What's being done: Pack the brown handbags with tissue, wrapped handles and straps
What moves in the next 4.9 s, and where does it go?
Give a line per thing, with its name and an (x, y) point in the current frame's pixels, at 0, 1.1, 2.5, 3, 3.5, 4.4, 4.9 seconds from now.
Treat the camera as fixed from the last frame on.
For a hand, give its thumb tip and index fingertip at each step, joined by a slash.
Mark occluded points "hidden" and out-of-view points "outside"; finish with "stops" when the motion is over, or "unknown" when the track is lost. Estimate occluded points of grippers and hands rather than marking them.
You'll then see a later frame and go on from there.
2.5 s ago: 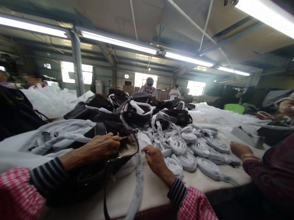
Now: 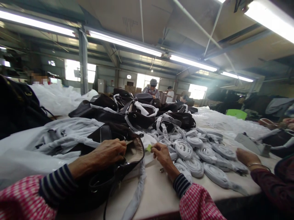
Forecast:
dark brown handbag with beige lining: (103, 171) (109, 174) (118, 180) (125, 180) (128, 182) (124, 163) (129, 156)
left hand: (123, 156)/(121, 159) (126, 159)/(124, 164) (133, 162)/(135, 164) (138, 167)/(138, 169) (137, 159)/(141, 155) (133, 163)/(140, 155) (142, 141)/(143, 142)

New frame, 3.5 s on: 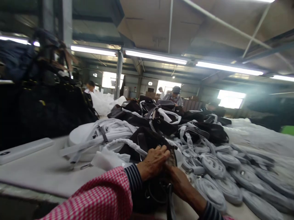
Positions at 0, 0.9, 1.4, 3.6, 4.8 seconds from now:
dark brown handbag with beige lining: (154, 182) (151, 163) (155, 158) (143, 166) (138, 176)
left hand: (163, 163)/(166, 160) (159, 165)/(165, 160) (167, 147)/(168, 148) unknown
right hand: (167, 178)/(162, 173) (165, 172)/(165, 169) (172, 150)/(173, 150) (166, 150)/(167, 152) (213, 166)/(216, 172)

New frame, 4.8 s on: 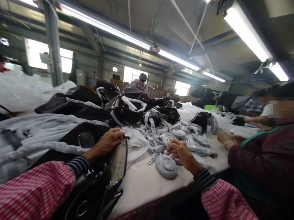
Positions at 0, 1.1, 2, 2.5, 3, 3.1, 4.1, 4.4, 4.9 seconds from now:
dark brown handbag with beige lining: (94, 180) (97, 178) (95, 179) (98, 182) (98, 183) (100, 183) (99, 182) (100, 175) (99, 180)
coiled strap wrapped in white tissue: (166, 166) (166, 166) (165, 169) hidden hidden hidden (165, 162) (143, 154) (139, 159)
left hand: (121, 140)/(124, 138) (121, 140)/(125, 137) (121, 140)/(124, 138) (121, 140)/(124, 138) (121, 140)/(124, 136) (121, 140)/(124, 136) (123, 142)/(124, 144) (122, 139)/(124, 141) (122, 142)/(123, 146)
right hand: (168, 143)/(170, 147) (159, 146)/(157, 148) (152, 158)/(151, 159) (157, 175)/(159, 178) (145, 178)/(145, 182) (144, 177)/(145, 181) (143, 151)/(144, 154) (128, 137)/(129, 140) (128, 144)/(127, 146)

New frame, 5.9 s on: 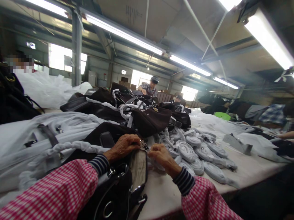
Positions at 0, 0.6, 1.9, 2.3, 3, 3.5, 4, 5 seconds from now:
dark brown handbag with beige lining: (119, 182) (119, 181) (117, 180) (117, 179) (117, 177) (117, 176) (118, 177) (119, 179)
coiled strap wrapped in white tissue: (158, 166) (158, 165) (156, 176) (155, 176) (152, 176) (152, 177) (151, 177) (153, 172)
left hand: (140, 146)/(140, 148) (139, 147)/(140, 148) (137, 142)/(138, 145) (137, 144)/(138, 145) (135, 146)/(136, 149) (132, 145)/(136, 146) (128, 146)/(132, 148) (133, 150)/(138, 146)
right hand: (149, 154)/(151, 157) (145, 148)/(147, 151) (138, 154)/(141, 157) (139, 152)/(140, 154) (139, 153)/(137, 152) (139, 153)/(135, 150) (137, 154)/(135, 151) (139, 148)/(138, 148)

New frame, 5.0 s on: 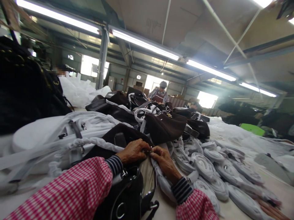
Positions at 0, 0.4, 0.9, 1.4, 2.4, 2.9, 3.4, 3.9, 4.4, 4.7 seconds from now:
dark brown handbag with beige lining: (130, 183) (130, 183) (131, 185) (131, 186) (130, 185) (128, 184) (126, 187) (130, 168) (129, 176) (129, 177)
coiled strap wrapped in white tissue: (165, 185) (165, 185) (165, 186) (165, 187) (165, 186) (169, 188) (167, 180) (170, 190) (171, 187) (171, 187)
left hand: (145, 155)/(150, 151) (147, 153)/(150, 152) (142, 156)/(148, 154) (144, 154)/(145, 155) (144, 154)/(147, 153) (147, 150)/(145, 151) (150, 149)/(147, 148) (153, 145)/(150, 146) stops
right hand: (151, 154)/(151, 154) (150, 154)/(151, 154) (149, 154)/(150, 154) (151, 160)/(148, 159) (150, 153)/(151, 155) (156, 155)/(156, 152) (164, 189)/(159, 192) (161, 175)/(164, 178) (166, 152)/(167, 156) (158, 140)/(160, 142)

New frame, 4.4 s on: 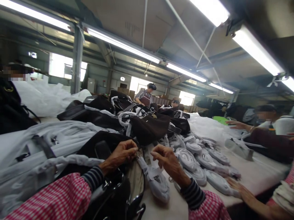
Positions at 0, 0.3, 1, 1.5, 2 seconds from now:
coiled strap wrapped in white tissue: (158, 186) (158, 186) (154, 187) (153, 187) (151, 190)
right hand: (152, 152)/(153, 157) (143, 143)/(145, 145) (139, 145)/(140, 149) (137, 146)/(138, 150) (134, 148)/(136, 152)

